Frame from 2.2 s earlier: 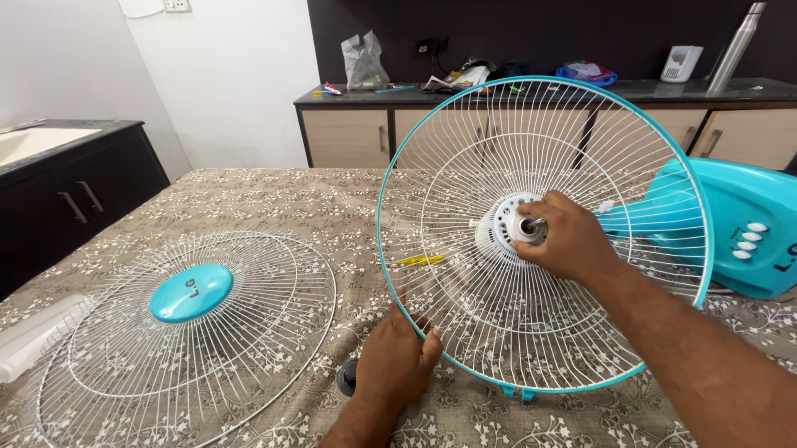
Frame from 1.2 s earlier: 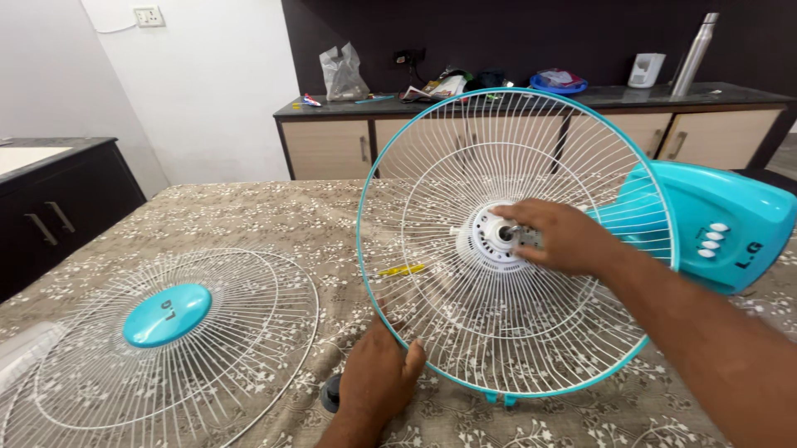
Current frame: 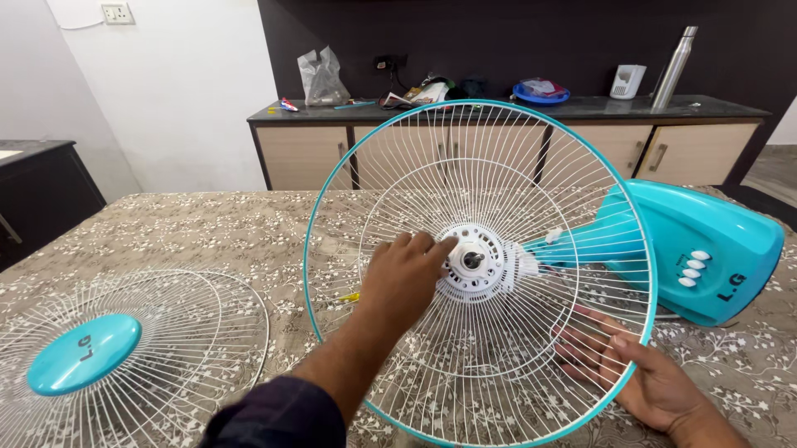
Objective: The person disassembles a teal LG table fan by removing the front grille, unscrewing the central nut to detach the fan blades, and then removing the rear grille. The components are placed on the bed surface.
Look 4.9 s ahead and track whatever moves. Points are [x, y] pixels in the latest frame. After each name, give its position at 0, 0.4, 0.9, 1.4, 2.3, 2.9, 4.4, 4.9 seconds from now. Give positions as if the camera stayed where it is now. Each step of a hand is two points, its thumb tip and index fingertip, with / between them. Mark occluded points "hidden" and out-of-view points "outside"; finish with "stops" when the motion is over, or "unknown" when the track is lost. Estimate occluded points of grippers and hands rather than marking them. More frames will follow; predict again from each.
left hand: [446, 275]/[458, 241] [449, 265]/[493, 238] [450, 268]/[486, 238] [486, 276]/[453, 264] [466, 307]/[477, 311] [333, 310]/[293, 273] [339, 328]/[327, 276] [337, 332]/[325, 279]
right hand: [614, 333]/[579, 316] [610, 336]/[574, 317] [603, 342]/[576, 320] [598, 342]/[574, 317] [601, 343]/[580, 320] [523, 306]/[545, 274] [460, 285]/[472, 248] [471, 289]/[464, 250]

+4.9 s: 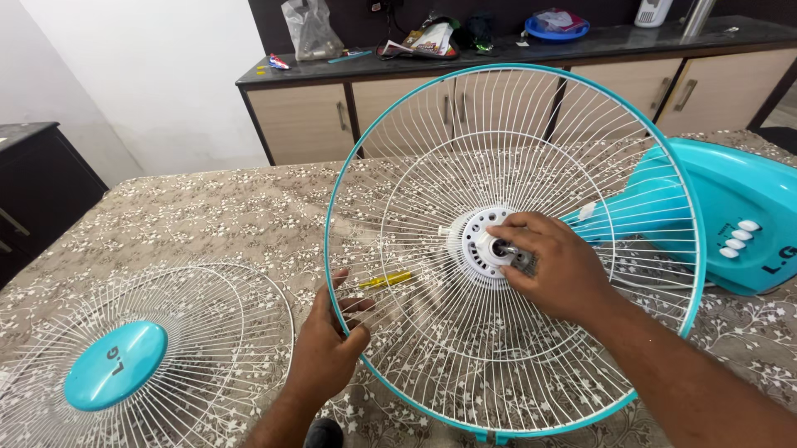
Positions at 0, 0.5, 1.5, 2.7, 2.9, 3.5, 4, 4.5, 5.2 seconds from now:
left hand: [361, 327]/[343, 270] [362, 326]/[343, 268] [365, 322]/[341, 270] [372, 319]/[338, 282] [390, 341]/[317, 312] [416, 389]/[352, 337] stops
right hand: [502, 272]/[492, 230] [501, 279]/[505, 227] [494, 274]/[499, 214] [506, 264]/[485, 224] [484, 266]/[509, 221] [490, 268]/[500, 228] [497, 269]/[508, 223] [486, 256]/[505, 228] [483, 269]/[521, 230]

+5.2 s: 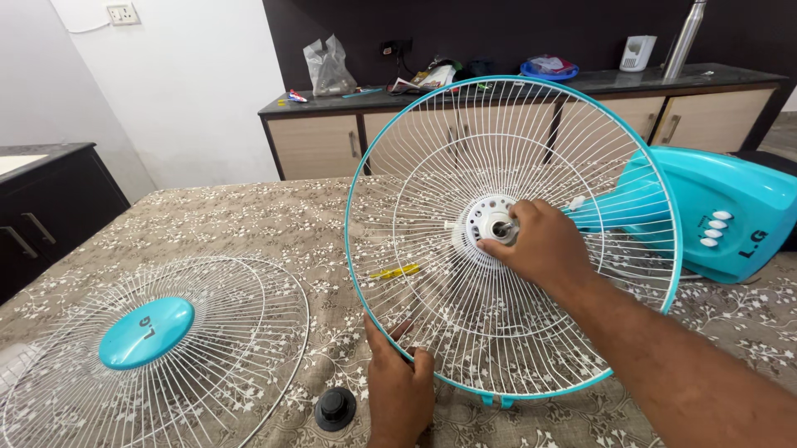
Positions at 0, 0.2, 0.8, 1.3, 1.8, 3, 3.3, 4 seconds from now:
left hand: [422, 352]/[362, 312] [420, 353]/[362, 310] [420, 353]/[361, 309] [418, 353]/[362, 309] [418, 357]/[363, 314] [436, 425]/[417, 354] stops
right hand: [481, 251]/[515, 219] [490, 252]/[507, 216] [480, 249]/[512, 220] [510, 246]/[492, 208] [501, 252]/[486, 218] [489, 252]/[519, 215] stops

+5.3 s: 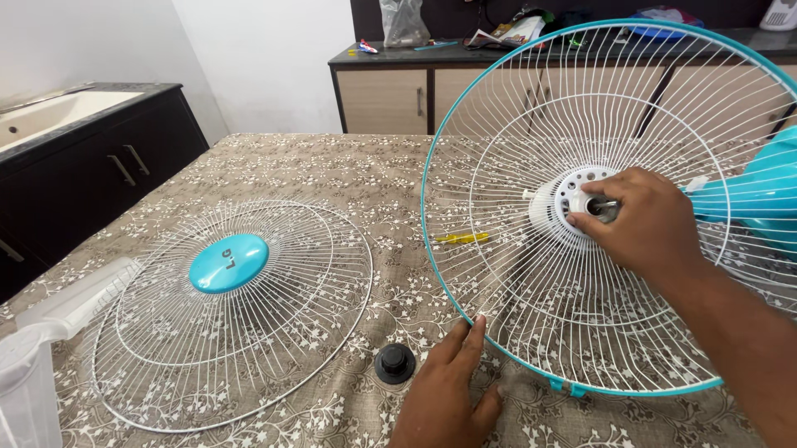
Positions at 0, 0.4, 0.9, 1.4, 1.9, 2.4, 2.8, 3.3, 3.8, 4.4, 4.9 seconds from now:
white plastic lock nut: [593, 205] [589, 208] [588, 207] [588, 212] [589, 212] [587, 206] [583, 210] [587, 209] [585, 212] [586, 214] [586, 221]
left hand: [500, 394]/[477, 320] [496, 394]/[476, 319] [491, 393]/[472, 321] [490, 393]/[470, 322] [492, 390]/[472, 321] [488, 390]/[470, 316] [477, 392]/[463, 323] [474, 397]/[462, 325] [484, 396]/[463, 318] [491, 395]/[468, 315] [487, 401]/[468, 318]
right hand: [570, 225]/[588, 193] [582, 232]/[571, 201] [565, 218]/[600, 189] [574, 232]/[574, 192] [592, 237]/[568, 207] [565, 236]/[585, 189] [569, 233]/[579, 194] [580, 243]/[576, 196] [580, 243]/[574, 202] [563, 237]/[590, 197] [580, 250]/[564, 210]

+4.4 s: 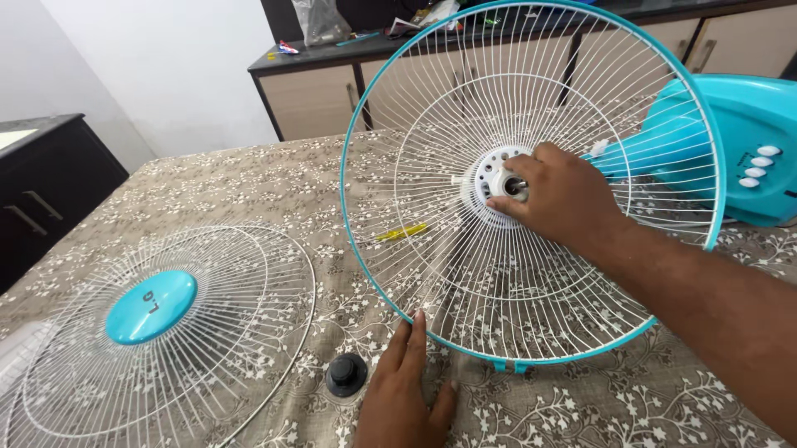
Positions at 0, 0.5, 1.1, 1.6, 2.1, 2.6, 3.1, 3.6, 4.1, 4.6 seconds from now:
teal-rimmed rear fan grille: [523, 185] [525, 189] [524, 192] [526, 192] [528, 192] [530, 193] [529, 193] [532, 205] [532, 216] [531, 215]
white plastic lock nut: [512, 185] [513, 192] [509, 195] [512, 191] [513, 191] [513, 189] [513, 192] [512, 201] [522, 218] [713, 207]
left hand: [451, 385]/[417, 309] [449, 391]/[418, 312] [446, 387]/[418, 311] [448, 388]/[418, 309] [448, 390]/[419, 311] [449, 388]/[420, 311] [449, 386]/[419, 311] [455, 384]/[410, 308] [478, 395]/[431, 356] [478, 397]/[422, 333]
right hand: [494, 212]/[513, 167] [513, 221]/[491, 185] [510, 221]/[490, 200] [499, 217]/[505, 180] [505, 228]/[508, 175] [517, 221]/[503, 218] [510, 222]/[506, 180] [523, 222]/[500, 203] [533, 248]/[524, 232] [668, 216]/[704, 210]

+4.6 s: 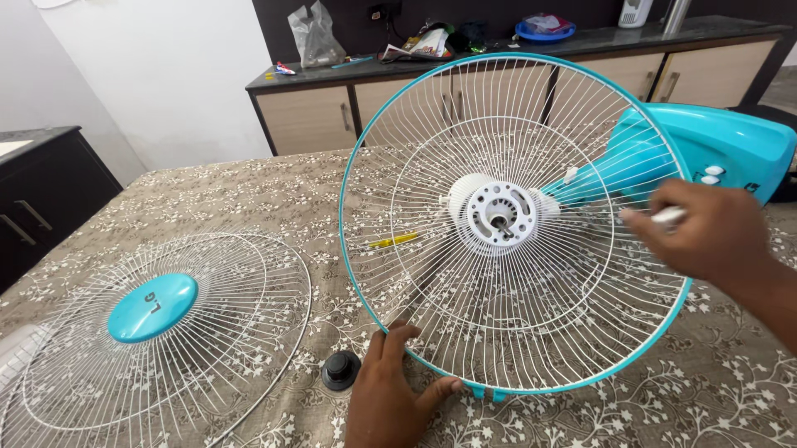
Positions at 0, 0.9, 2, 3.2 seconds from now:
teal-rimmed rear fan grille: [511, 220] [507, 217] [487, 170] [287, 232]
white plastic lock nut: [666, 217] hidden hidden [697, 323]
left hand: [463, 384]/[412, 328] [422, 349]/[395, 317] [360, 333]/[325, 289] [231, 292]/[230, 304]
right hand: [629, 224]/[660, 219] [662, 256]/[635, 254] [659, 268]/[656, 234] [530, 331]/[532, 294]

